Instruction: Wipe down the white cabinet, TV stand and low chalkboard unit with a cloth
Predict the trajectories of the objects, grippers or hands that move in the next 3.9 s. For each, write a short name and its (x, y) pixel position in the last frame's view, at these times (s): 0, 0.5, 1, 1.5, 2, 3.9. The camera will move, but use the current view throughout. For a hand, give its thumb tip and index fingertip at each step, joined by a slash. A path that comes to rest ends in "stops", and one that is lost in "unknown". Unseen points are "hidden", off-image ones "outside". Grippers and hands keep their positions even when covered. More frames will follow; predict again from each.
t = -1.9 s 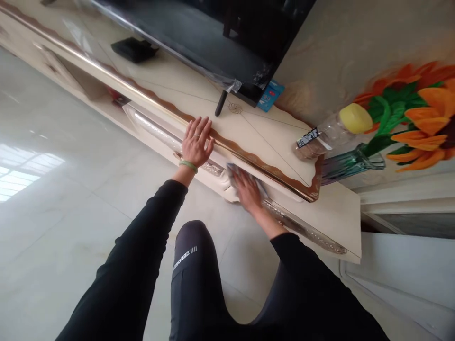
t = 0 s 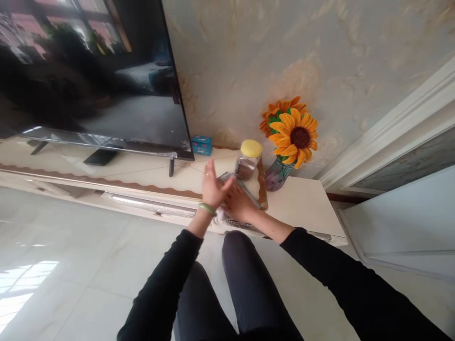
grey-white cloth with blue trim: (233, 194) (233, 196) (232, 155) (217, 153) (224, 152) hidden
clear jar with yellow lid: (247, 160) (230, 148) (199, 170) (200, 170) (200, 168) (234, 150)
left hand: (232, 178)/(211, 159) (239, 159)/(223, 147) (212, 176)/(191, 170) (213, 177)/(191, 172) (212, 176)/(192, 172) (217, 162)/(211, 157)
right hand: (220, 206)/(213, 188) (219, 200)/(214, 186) (218, 155)/(219, 148) (203, 155)/(205, 147) (213, 153)/(213, 146) unknown

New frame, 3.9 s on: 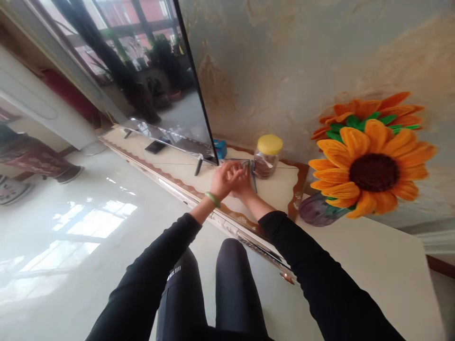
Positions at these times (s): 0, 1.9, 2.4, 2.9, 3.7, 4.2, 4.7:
grey-white cloth with blue trim: hidden (181, 160) (192, 172) (181, 154) (200, 163) (192, 158) (179, 157)
left hand: (240, 171)/(236, 164) (166, 156)/(165, 149) (164, 157)/(164, 148) (163, 156)/(161, 148) (167, 159)/(160, 150) (166, 158)/(152, 148) (165, 160)/(152, 148)

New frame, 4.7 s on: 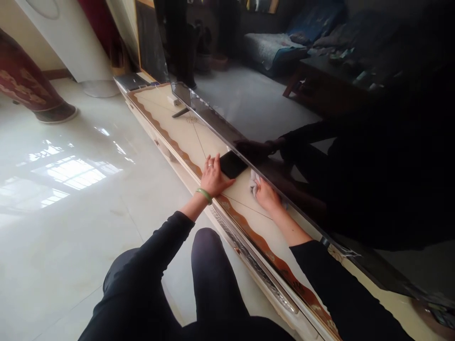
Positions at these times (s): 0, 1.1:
grey-white cloth with blue trim: (256, 183) (227, 171)
left hand: (233, 180)/(220, 153) (212, 159)/(224, 151)
right hand: (255, 180)/(253, 172) (222, 167)/(222, 158)

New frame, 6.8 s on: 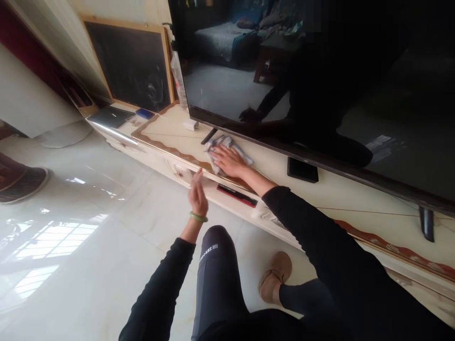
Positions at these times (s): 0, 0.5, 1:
grey-white cloth with blue trim: (227, 153) (280, 193) (205, 163)
left hand: (200, 182)/(204, 170) (178, 203)/(183, 202) (176, 196)/(178, 195)
right hand: (214, 160)/(209, 151) (262, 208)/(257, 185) (207, 172)/(191, 163)

